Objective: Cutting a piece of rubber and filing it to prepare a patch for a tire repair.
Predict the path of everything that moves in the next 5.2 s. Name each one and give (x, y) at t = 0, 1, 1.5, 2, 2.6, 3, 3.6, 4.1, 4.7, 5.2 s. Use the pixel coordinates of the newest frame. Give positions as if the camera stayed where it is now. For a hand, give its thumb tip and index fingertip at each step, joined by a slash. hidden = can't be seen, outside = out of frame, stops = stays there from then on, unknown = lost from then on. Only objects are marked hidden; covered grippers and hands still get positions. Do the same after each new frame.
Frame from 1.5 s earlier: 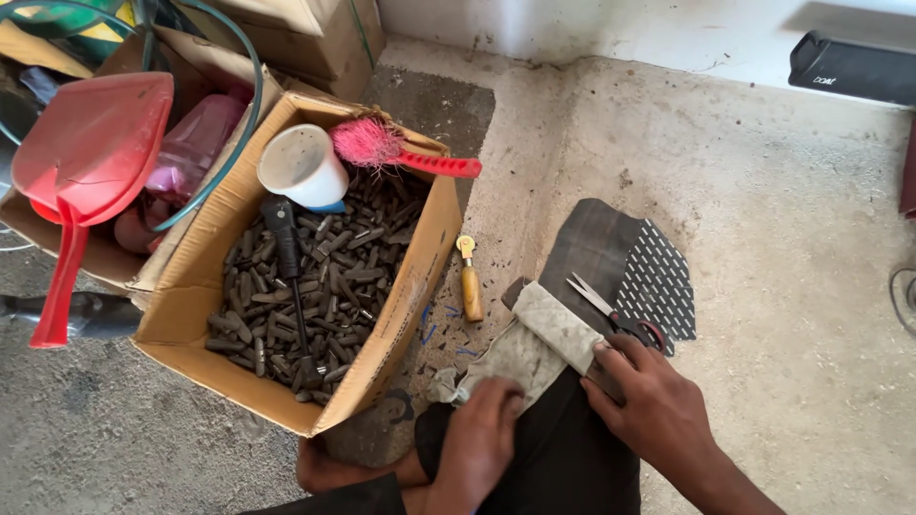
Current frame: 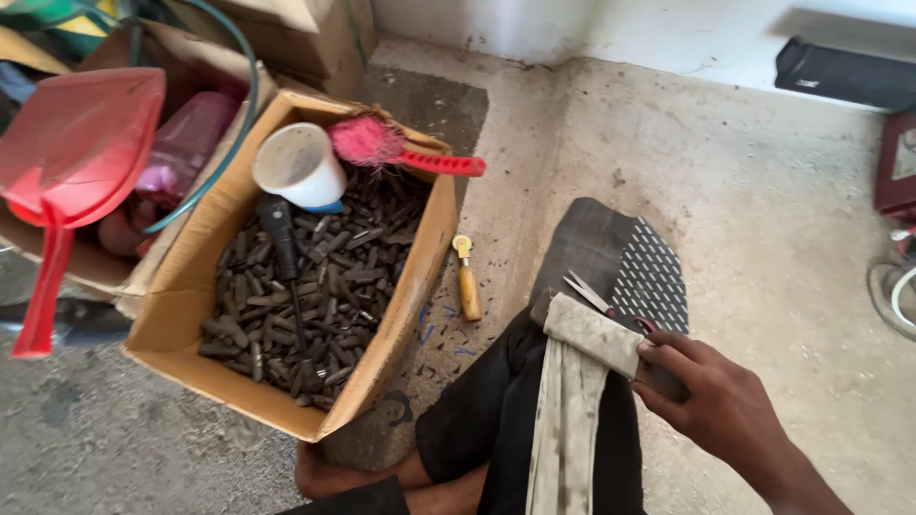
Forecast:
flat file wrapped in a dirty white cloth strip: (591, 339) (592, 338) (594, 342) (592, 347) (596, 370) (578, 378) (563, 381) (569, 381) (570, 374) (564, 358)
right hand: (631, 387)/(642, 344) (641, 389)/(644, 351) (640, 393)/(645, 354) (640, 394)/(643, 361) (629, 407)/(642, 352) (627, 420)/(610, 361) (569, 420)/(598, 363) (589, 418)/(607, 362) (596, 410)/(606, 351) (585, 391)/(586, 338)

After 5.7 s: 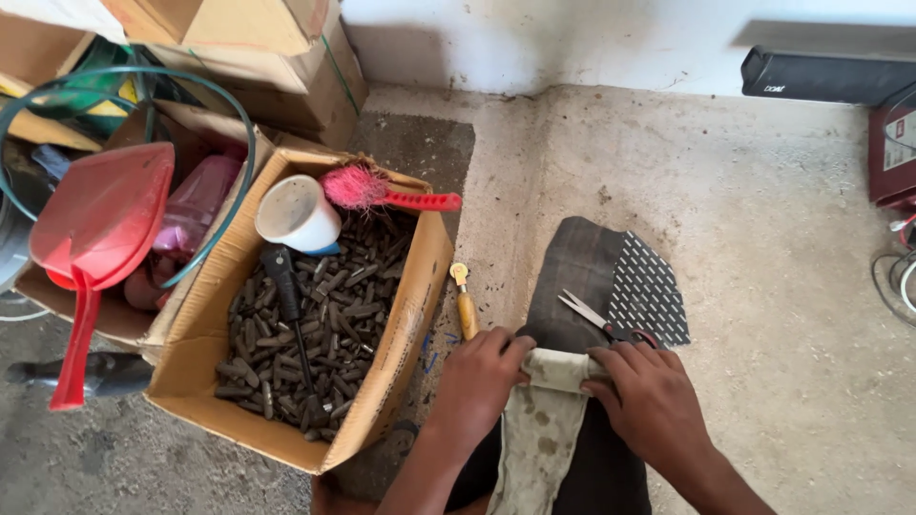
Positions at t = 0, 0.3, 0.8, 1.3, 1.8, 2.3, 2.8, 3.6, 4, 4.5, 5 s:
flat file wrapped in a dirty white cloth strip: (557, 372) (554, 373) (538, 379) (561, 368) (555, 358) (548, 352) (544, 363) (552, 351) (551, 351) (542, 379) (471, 468)
left hand: (525, 374)/(528, 341) (512, 373)/(524, 355) (477, 370)/(486, 340) (525, 364)/(527, 336) (490, 401)/(481, 378) (519, 435)/(493, 374) (506, 456)/(475, 392) (475, 417)/(473, 403) (501, 450)/(500, 430) (527, 490)/(537, 442) (439, 461)/(444, 452)
right hand: (587, 386)/(596, 352) (585, 394)/(597, 377) (577, 416)/(584, 398) (590, 401)/(600, 378) (591, 393)/(611, 365) (604, 386)/(587, 349) (587, 416)/(568, 362) (583, 402)/(611, 347) (584, 403)/(603, 352) (607, 414)/(590, 356) (520, 474)/(501, 427)

